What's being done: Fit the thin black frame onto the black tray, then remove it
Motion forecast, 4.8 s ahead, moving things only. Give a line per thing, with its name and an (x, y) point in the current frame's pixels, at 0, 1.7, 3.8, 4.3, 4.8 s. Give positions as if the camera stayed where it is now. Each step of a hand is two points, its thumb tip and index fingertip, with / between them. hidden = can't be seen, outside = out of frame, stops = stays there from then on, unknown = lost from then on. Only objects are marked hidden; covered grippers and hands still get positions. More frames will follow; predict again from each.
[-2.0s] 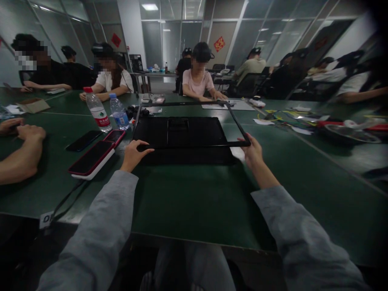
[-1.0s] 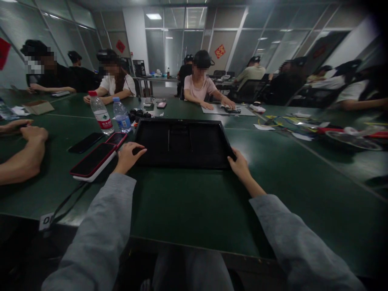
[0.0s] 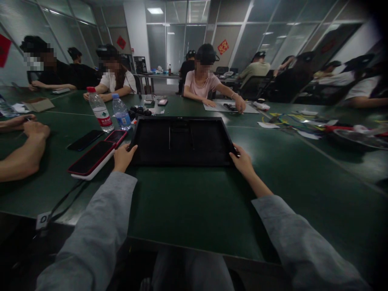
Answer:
thin black rectangular frame: (183, 141) (197, 154) hidden hidden (264, 115)
black plastic tray: (183, 141) (196, 153) hidden (307, 148) (307, 148)
left hand: (136, 146)/(133, 146) (139, 143)/(138, 156) (134, 147)/(136, 143) (122, 133)/(122, 129) (129, 141)/(125, 133)
right hand: (229, 153)/(230, 143) (244, 158)/(244, 146) unknown

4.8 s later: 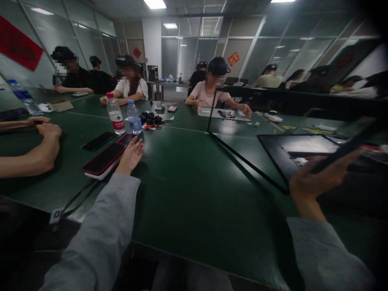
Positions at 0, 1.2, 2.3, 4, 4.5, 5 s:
thin black rectangular frame: (279, 129) (193, 151) (193, 153) (193, 106) (192, 103) (198, 104)
left hand: (140, 144)/(137, 137) (146, 152)/(146, 153) (155, 154)/(149, 145) (158, 145)/(152, 145) stops
right hand: (316, 162)/(357, 149) (244, 170)/(239, 161) (242, 167)/(244, 157) unknown

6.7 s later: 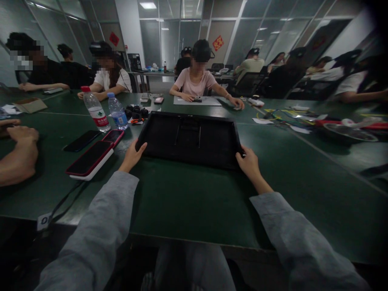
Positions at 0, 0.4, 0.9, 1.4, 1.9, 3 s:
thin black rectangular frame: (190, 139) (183, 138) (184, 137) (184, 138) (181, 141) (181, 141)
black plastic tray: (190, 141) (183, 140) (185, 140) (184, 140) (181, 142) (181, 142)
left hand: (146, 143)/(140, 139) (137, 146)/(134, 144) (137, 145)/(135, 142) (136, 143)/(136, 143) (136, 141)/(131, 135) (144, 148)/(145, 142)
right hand: (236, 152)/(237, 144) (230, 148)/(231, 140) (232, 146)/(233, 138) (231, 147)/(232, 139) (233, 146)/(236, 135) (217, 150)/(212, 144)

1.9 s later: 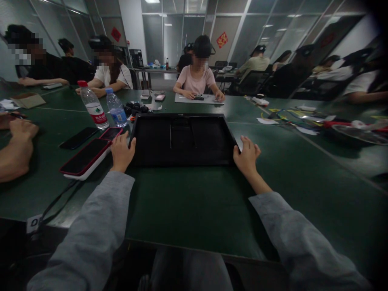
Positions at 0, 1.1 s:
left hand: (134, 139)/(129, 133) (142, 146)/(144, 140)
right hand: (236, 147)/(239, 135) (219, 151)/(214, 144)

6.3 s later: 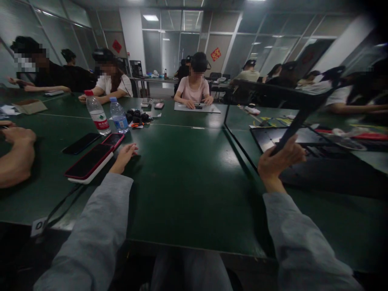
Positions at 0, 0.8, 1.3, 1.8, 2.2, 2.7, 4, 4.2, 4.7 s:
thin black rectangular frame: (267, 129) (188, 136) (181, 148) (183, 151) (182, 151) (182, 150) stops
left hand: (138, 144)/(136, 145) (138, 143)/(137, 144) (135, 151)/(134, 151) (139, 154)/(138, 154) (136, 154)/(134, 152) (138, 151)/(133, 145) (155, 162)/(146, 161) (154, 161)/(145, 160) (154, 164)/(149, 161)
right hand: (270, 150)/(292, 136) (234, 149)/(245, 142) (227, 158)/(226, 149) (229, 158)/(229, 151) (228, 159)/(227, 151) (227, 158)/(225, 150) (228, 158)/(222, 153) stops

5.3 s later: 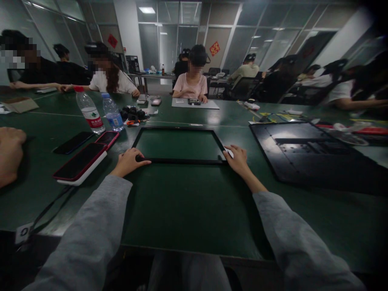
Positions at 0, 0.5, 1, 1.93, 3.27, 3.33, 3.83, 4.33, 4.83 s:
thin black rectangular frame: (179, 145) (179, 144) (179, 143) (179, 142) (181, 131) (181, 129) (178, 122) (186, 118) (188, 125)
black plastic tray: (309, 152) (309, 152) (309, 152) (309, 152) hidden hidden hidden (249, 142) (186, 143)
left hand: (150, 161)/(142, 160) (150, 161)/(143, 160) (151, 160)/(141, 159) (152, 160)/(140, 161) (147, 151)/(140, 153) (146, 150)/(140, 152) (142, 146)/(136, 148) (142, 146)/(136, 147) (144, 149)/(136, 148)
right hand: (224, 152)/(223, 148) (208, 163)/(208, 158) (210, 160)/(208, 158) (212, 156)/(211, 154) unknown

